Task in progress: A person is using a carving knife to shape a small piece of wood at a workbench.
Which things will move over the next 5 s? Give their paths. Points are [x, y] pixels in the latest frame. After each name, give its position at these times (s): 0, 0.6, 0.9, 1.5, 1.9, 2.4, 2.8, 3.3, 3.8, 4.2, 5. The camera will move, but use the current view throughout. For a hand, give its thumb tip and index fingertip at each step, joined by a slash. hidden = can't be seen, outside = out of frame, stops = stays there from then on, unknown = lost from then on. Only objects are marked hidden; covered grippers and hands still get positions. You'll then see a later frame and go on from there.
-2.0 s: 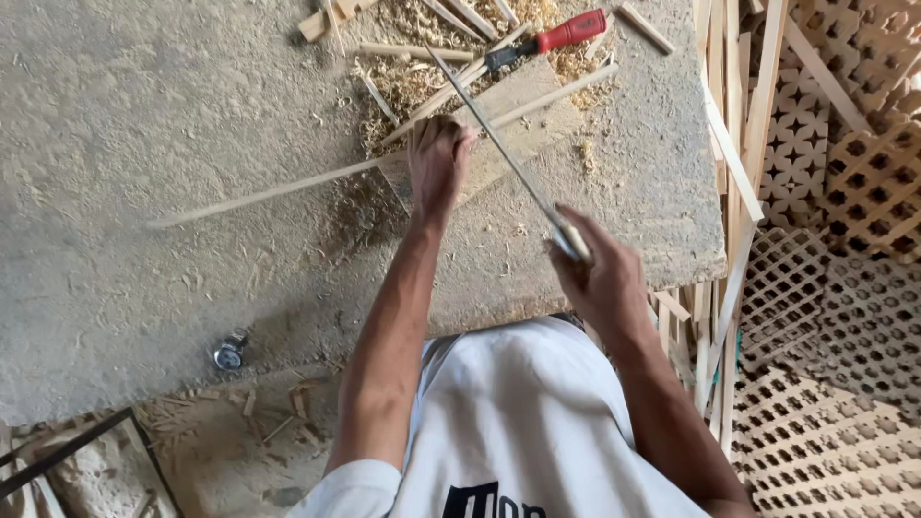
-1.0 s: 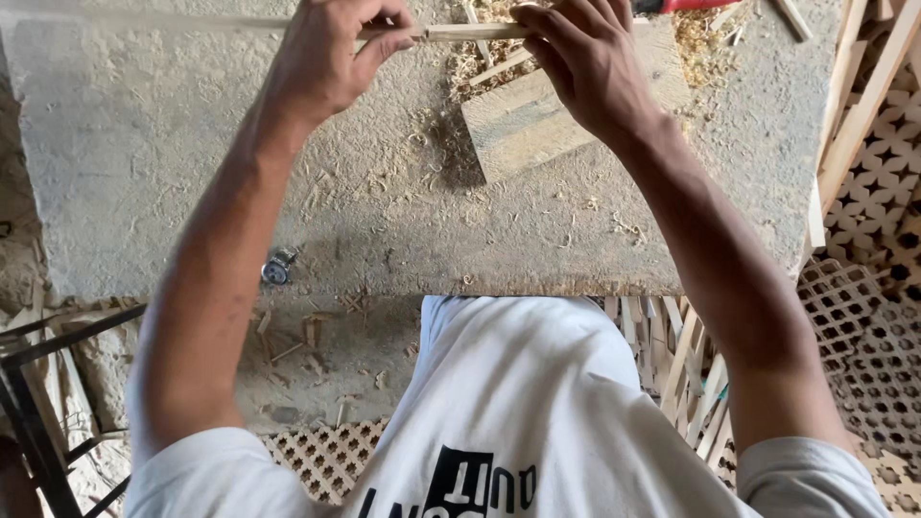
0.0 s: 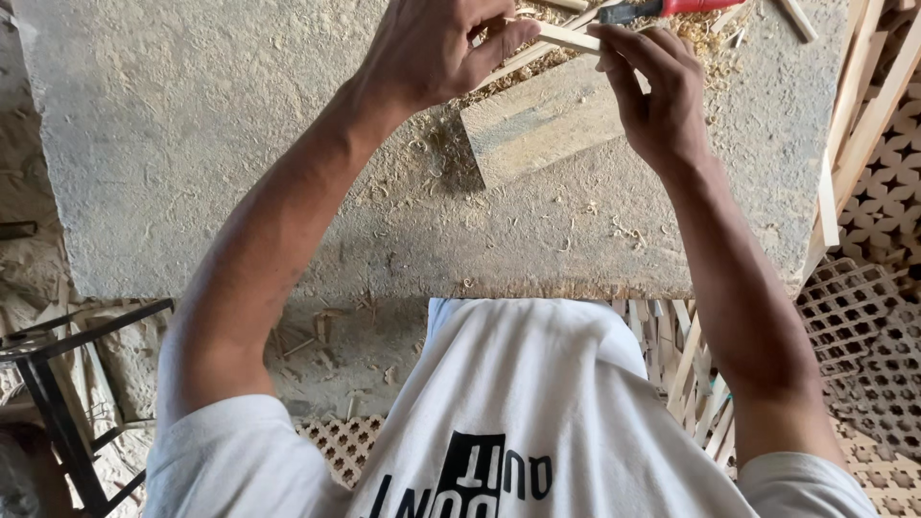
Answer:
short wooden stick: [573, 40] [623, 69] [644, 139] [604, 171] [631, 170] [613, 148] [551, 126] [573, 114] [572, 75] [571, 57] [577, 70]
red-handled carving knife: [668, 6] [668, 6] [668, 6] [668, 6] [668, 6] [668, 6] [664, 5] [696, 15] [610, 107] [602, 111] [598, 120]
flat rectangular wooden block: [567, 111] [567, 111] [567, 111] [567, 111] [565, 111] [579, 159] stops
left hand: [534, 31]/[502, 33] [479, 43]/[462, 67] [482, 34]/outside [600, 174]/[589, 127] [572, 101]/[545, 81] [581, 176]/[578, 167] [548, 173]/[550, 163] [572, 132]/[569, 111] [567, 102]/[575, 94] [565, 82]/[575, 76] [590, 87]/[583, 119]
right hand: [604, 50]/[593, 29] [644, 92]/[644, 73] [656, 164]/[663, 143] [613, 180]/[597, 165] [658, 185]/[652, 171] [644, 127]/[637, 126] [676, 24]/outside [699, 40]/[697, 33] [599, 127]/[619, 74] [597, 138]/[608, 91] [596, 134]/[605, 94]

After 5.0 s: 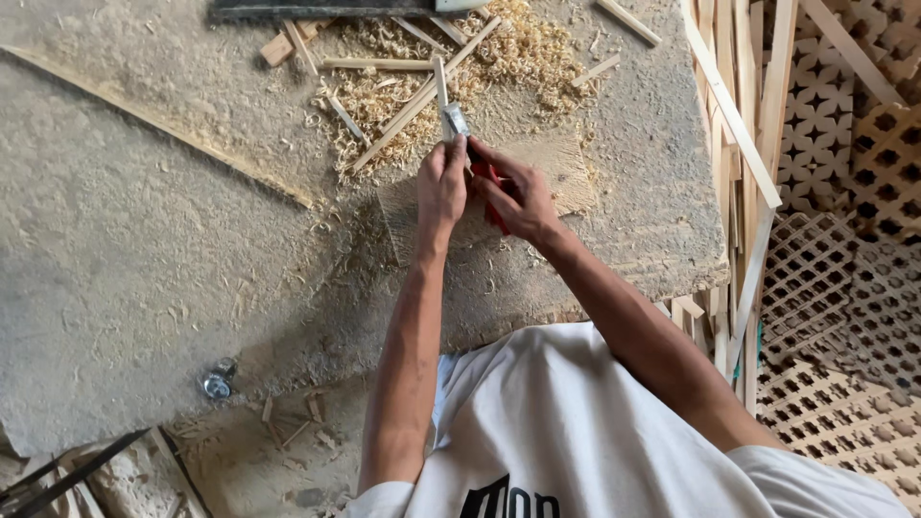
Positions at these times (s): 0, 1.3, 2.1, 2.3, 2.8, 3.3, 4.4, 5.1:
short wooden stick: [446, 127] [446, 134] [458, 152] [459, 154] [450, 179] [446, 158] [451, 161] [443, 168]
left hand: [461, 140]/[469, 168] [458, 146]/[469, 169] [472, 139]/[478, 180] [472, 137]/[480, 178] [443, 146]/[463, 171] [454, 148]/[462, 170] [454, 146]/[467, 173] [443, 152]/[456, 174]

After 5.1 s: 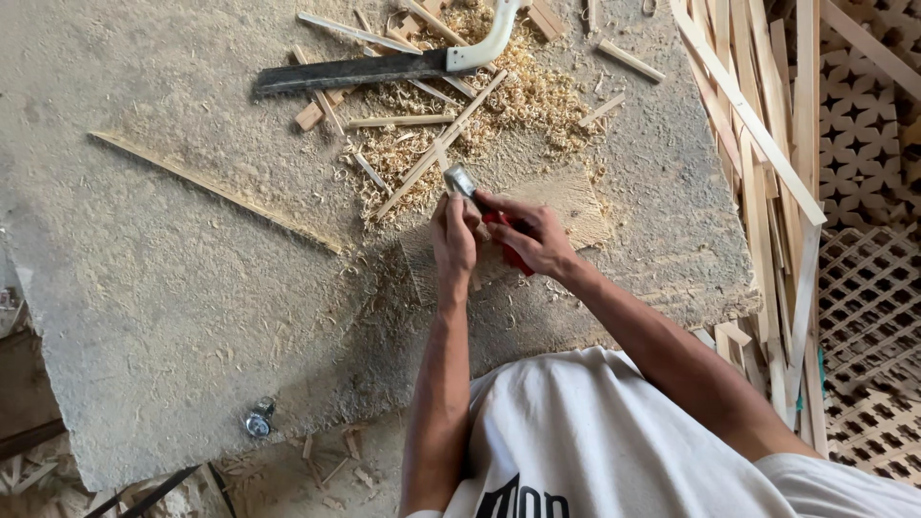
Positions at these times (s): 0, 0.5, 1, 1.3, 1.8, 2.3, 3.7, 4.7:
short wooden stick: [458, 209] [463, 212] [375, 209] [404, 195] [427, 196] [426, 193] [440, 189] [441, 192]
red-handled carving knife: [489, 216] [491, 200] [583, 125] [488, 196] [468, 202] [469, 204] stops
left hand: [457, 194]/[471, 213] [468, 188]/[481, 222] [363, 192]/[376, 177] [400, 175]/[396, 152] [428, 176]/[438, 164] [435, 176]/[421, 159] [449, 179]/[452, 200] [450, 174]/[457, 196]
right hand: [495, 224]/[485, 196] [492, 217]/[489, 181] [565, 148]/[587, 104] [488, 217]/[480, 168] [473, 221]/[462, 183] [471, 222]/[463, 183] [473, 214]/[467, 173] [475, 216]/[467, 178]

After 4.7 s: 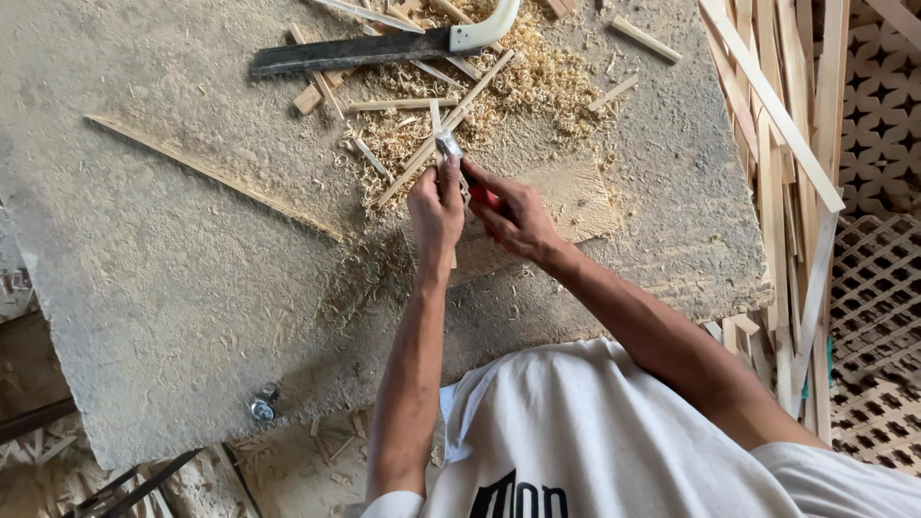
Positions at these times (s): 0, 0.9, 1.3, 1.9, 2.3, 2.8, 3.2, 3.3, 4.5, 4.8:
short wooden stick: [443, 181] [448, 186] [448, 187] [449, 194] [440, 190] [449, 194] [450, 190] [449, 190] [451, 203] [438, 179]
left hand: [452, 163]/[460, 186] [461, 164]/[467, 194] [463, 163]/[469, 204] [463, 165]/[465, 210] [450, 167]/[455, 205] [461, 162]/[471, 204] [453, 171]/[462, 200] [454, 167]/[460, 201] [448, 169]/[465, 202] [427, 151]/[450, 162]
right hand: [478, 207]/[470, 167] [479, 206]/[470, 167] [479, 203]/[473, 163] [482, 202]/[474, 161] [478, 208]/[467, 167] [483, 204]/[472, 165] [480, 207]/[471, 168] [480, 206]/[471, 167] [481, 195]/[480, 150] [474, 214]/[467, 168]

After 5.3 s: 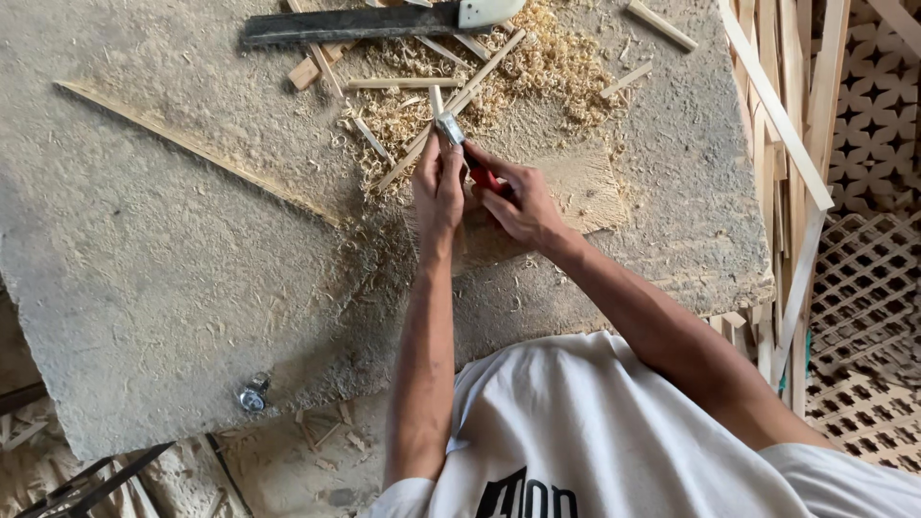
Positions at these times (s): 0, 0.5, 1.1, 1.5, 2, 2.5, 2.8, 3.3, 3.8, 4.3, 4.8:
short wooden stick: [448, 170] [453, 165] [462, 158] [462, 156] [458, 155] [444, 161] [445, 160] [457, 166] stops
left hand: [462, 148]/[441, 119] [462, 145]/[460, 129] [467, 136]/[472, 149] [470, 134]/[473, 154] [469, 134]/[475, 169] [431, 143]/[449, 137] [438, 146]/[432, 119] [459, 149]/[446, 134] [457, 150]/[450, 138] [452, 145]/[445, 133] [457, 152]/[452, 140]
right hand: [479, 194]/[470, 151] [483, 189]/[476, 145] [484, 187]/[478, 135] [481, 181]/[479, 131] [482, 169]/[486, 125] [473, 195]/[464, 153] [480, 198]/[468, 154] [487, 194]/[472, 146] [486, 191]/[472, 141] [480, 184]/[469, 134] [489, 193]/[471, 143]

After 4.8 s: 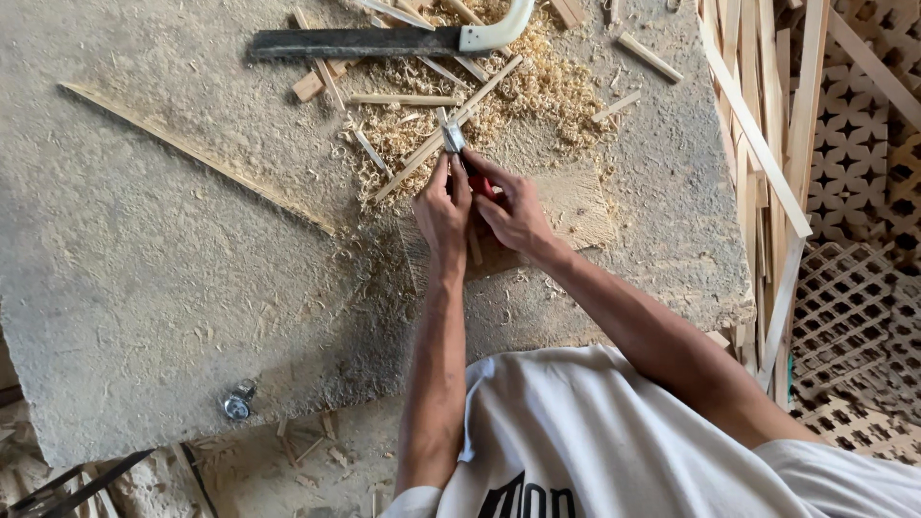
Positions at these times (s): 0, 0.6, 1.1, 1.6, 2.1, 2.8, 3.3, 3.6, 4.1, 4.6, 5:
short wooden stick: [459, 186] [460, 183] [461, 181] [461, 178] [511, 203] [495, 215] stops
red-handled carving knife: [478, 180] [481, 178] [480, 176] [533, 205] [557, 196] [561, 184] [528, 198] [518, 216] [515, 215] [518, 207] [519, 207]
left hand: [458, 167]/[453, 156] [458, 165]/[462, 159] [463, 163]/[461, 150] [457, 176]/[466, 160] [512, 210]/[495, 188] [493, 208]/[495, 194] [493, 212]/[494, 200] [487, 217]/[490, 203] [488, 211]/[489, 203] stops
right hand: [487, 207]/[472, 159] [485, 201]/[470, 152] [481, 201]/[472, 150] [539, 248]/[534, 195] [571, 248]/[557, 192] [568, 211]/[573, 185] [533, 229]/[530, 205] [525, 248]/[518, 226] [527, 253]/[509, 231] [532, 252]/[515, 224] [537, 250]/[517, 220]

